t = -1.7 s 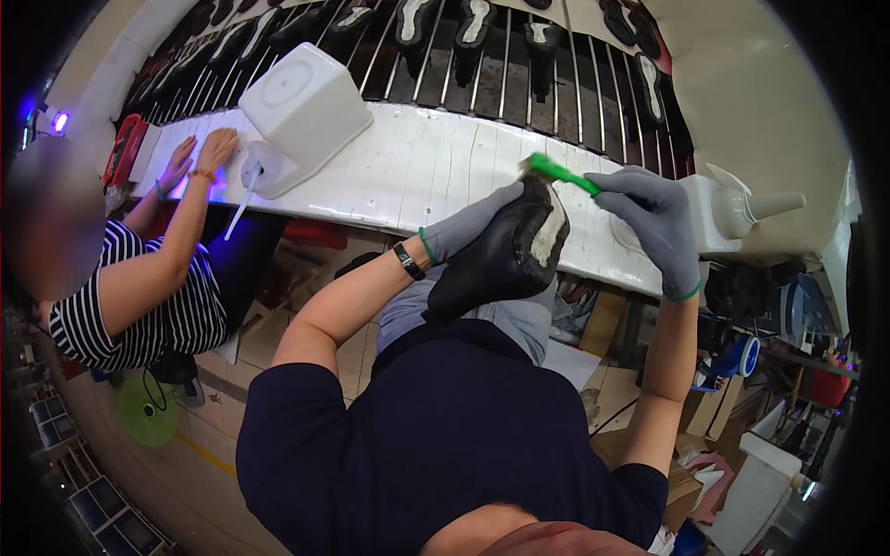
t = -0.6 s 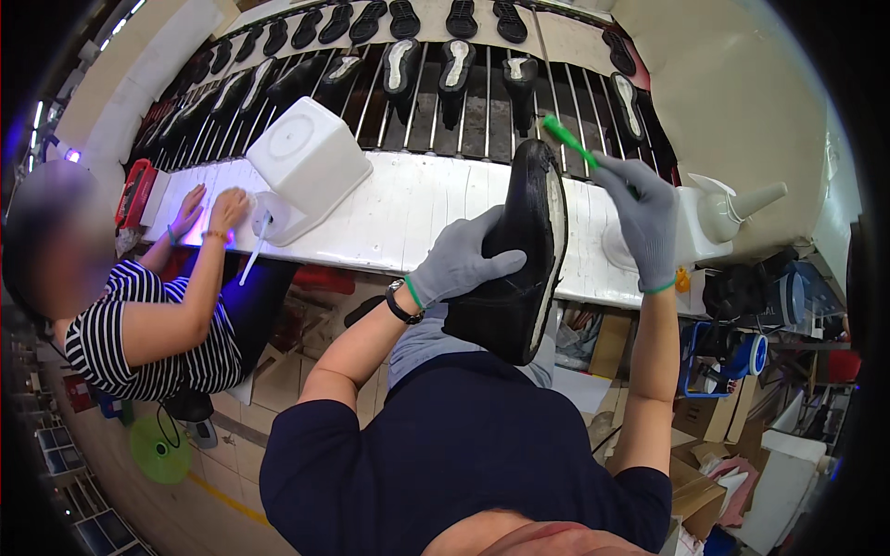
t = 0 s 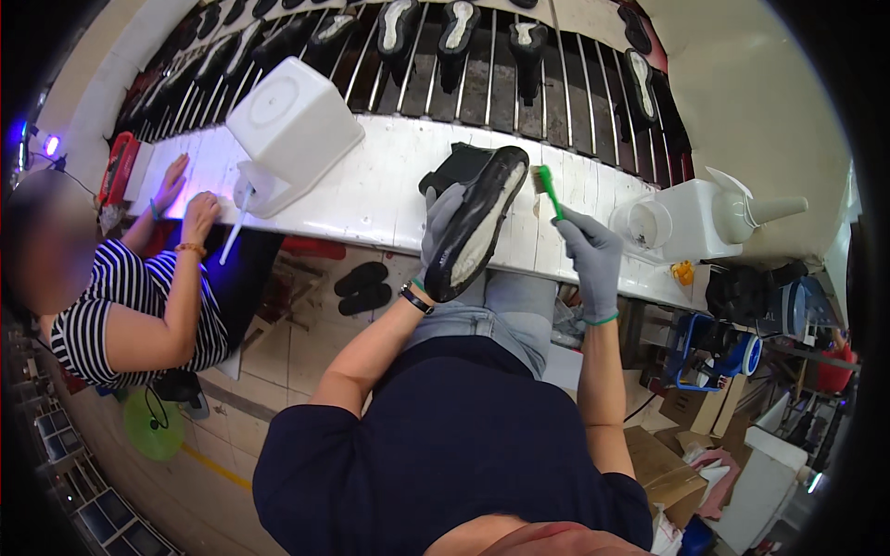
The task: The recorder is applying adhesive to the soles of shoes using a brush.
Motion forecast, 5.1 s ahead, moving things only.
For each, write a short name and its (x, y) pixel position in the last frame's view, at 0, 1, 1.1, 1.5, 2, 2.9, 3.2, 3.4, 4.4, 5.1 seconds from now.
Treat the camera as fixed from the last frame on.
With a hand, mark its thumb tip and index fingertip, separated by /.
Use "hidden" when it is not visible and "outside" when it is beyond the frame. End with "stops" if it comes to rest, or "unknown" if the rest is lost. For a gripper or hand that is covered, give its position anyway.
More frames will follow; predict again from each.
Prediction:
black ankle boot with white underside: (473, 220) (477, 211) (480, 209) (496, 214) (501, 208) (431, 177) (500, 211) (535, 208) (557, 57) (535, 48)
green brush: (551, 193) (527, 227) (526, 224) (530, 244) (528, 233) (631, 257) (627, 271) stops
left hand: (485, 225)/(460, 187) (501, 219)/(483, 174) (505, 217)/(495, 169) (510, 234)/(516, 169) (501, 250)/(509, 179) (421, 200)/(403, 165) (445, 193)/(469, 187) (495, 202)/(506, 177) (440, 206)/(434, 187) (505, 192)/(495, 148)
right hand: (563, 221)/(562, 206) (543, 257)/(543, 234) (547, 251)/(547, 227) (566, 258)/(561, 236) (576, 247)/(571, 222) (617, 285)/(632, 276) (516, 298)/(543, 253) (518, 279)/(541, 240) (545, 83)/(570, 95) (473, 162)/(474, 135)

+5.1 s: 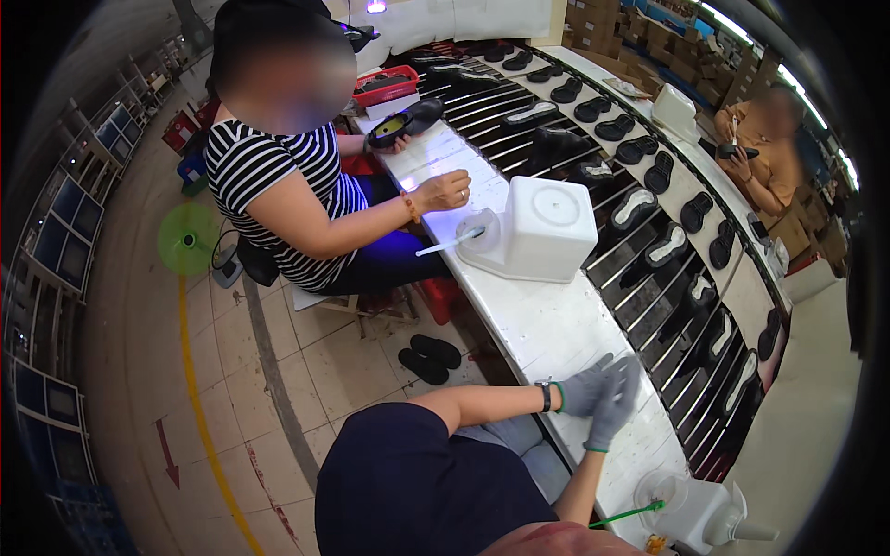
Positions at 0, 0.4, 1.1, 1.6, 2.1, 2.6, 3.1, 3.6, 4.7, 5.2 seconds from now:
right hand: (620, 378)/(635, 362) (592, 395)/(600, 382) (593, 394)/(600, 380) (595, 396)/(601, 382) (596, 398)/(602, 384) (596, 401)/(602, 387) stops

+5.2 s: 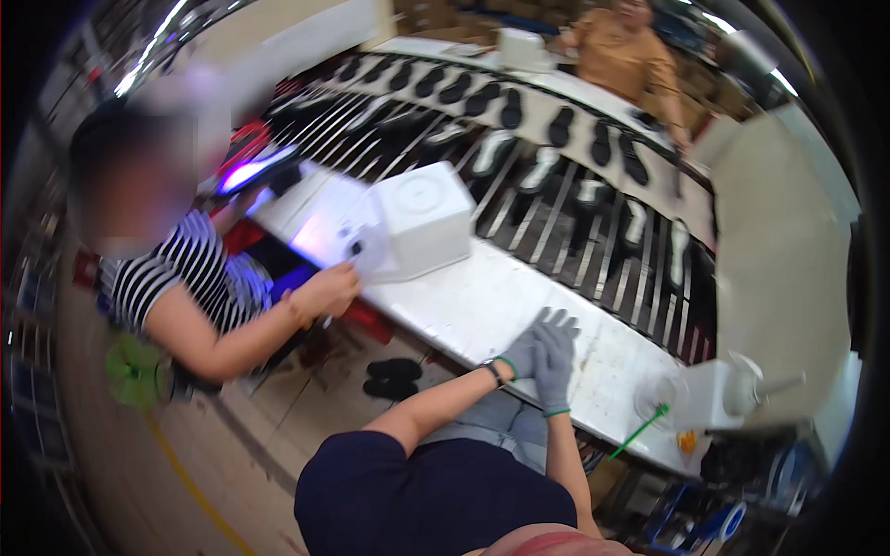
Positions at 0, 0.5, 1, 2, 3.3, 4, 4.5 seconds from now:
right hand: (538, 345)/(539, 331) (541, 350)/(545, 334) (545, 347)/(545, 333) (578, 389)/(599, 395) (601, 539)/(629, 532) (513, 359)/(518, 349) (502, 334)/(510, 309)

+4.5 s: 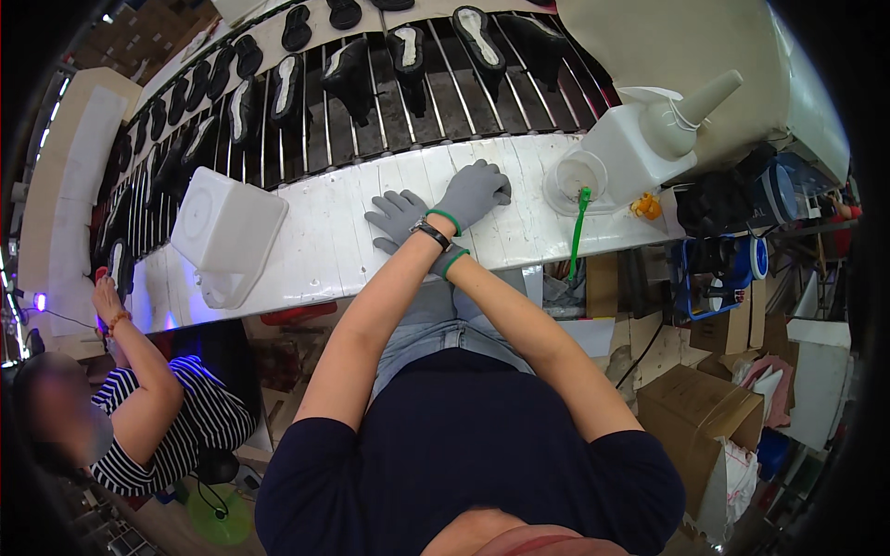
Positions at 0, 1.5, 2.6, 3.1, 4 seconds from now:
left hand: (504, 201)/(502, 192) (534, 195)/(528, 189) (518, 191)/(518, 187) (527, 191)/(527, 190) (525, 188)/(525, 187)

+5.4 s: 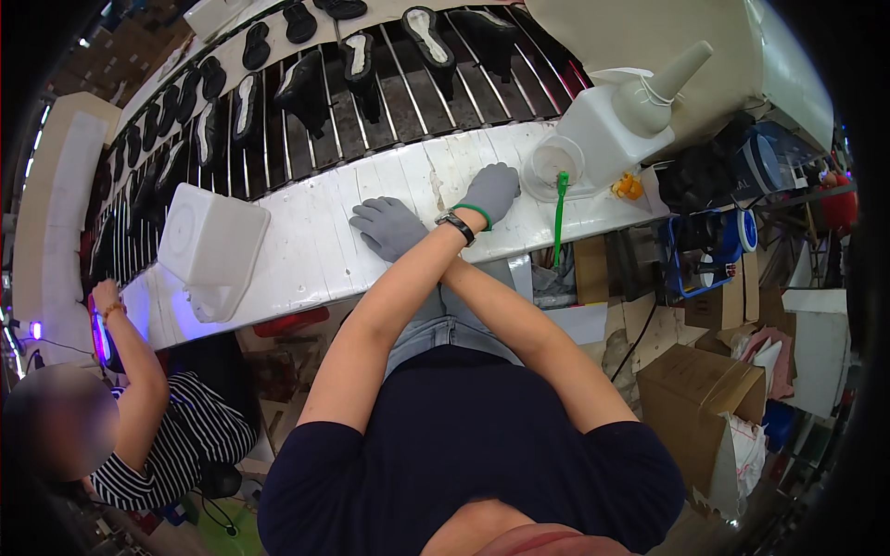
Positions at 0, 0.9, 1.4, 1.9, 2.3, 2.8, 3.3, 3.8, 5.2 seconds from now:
left hand: (515, 192)/(509, 188) (507, 182)/(507, 180) (478, 154)/(480, 151) (517, 210)/(517, 200) (516, 199)/(513, 195) (521, 190)/(516, 182) (521, 190)/(513, 187) (519, 181)/(510, 178) (504, 180)/(499, 174)

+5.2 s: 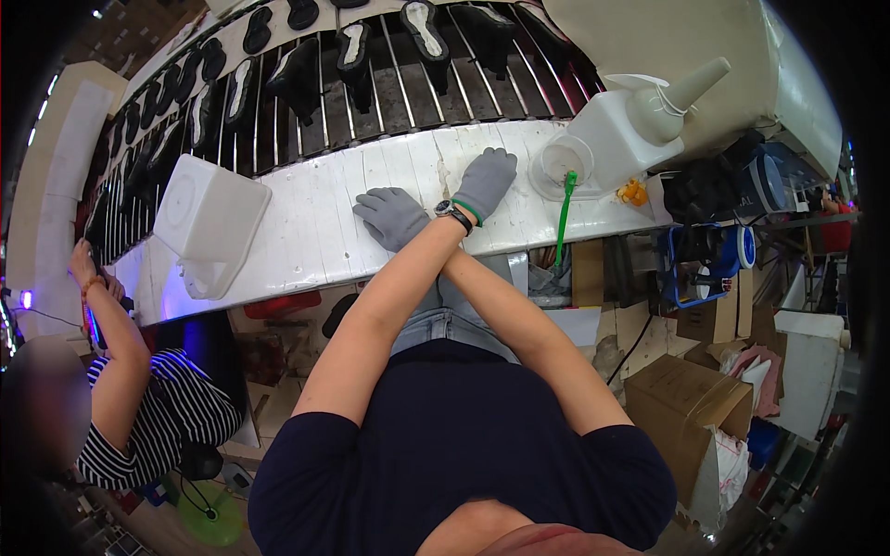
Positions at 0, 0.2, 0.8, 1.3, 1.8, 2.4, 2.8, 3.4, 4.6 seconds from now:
left hand: (510, 176)/(506, 170) (509, 171)/(507, 167) (508, 172)/(504, 171) (507, 174)/(505, 169) (506, 173)/(501, 168) (513, 161)/(512, 155) (516, 168)/(519, 153) (510, 158)/(507, 152) (501, 155)/(501, 151)

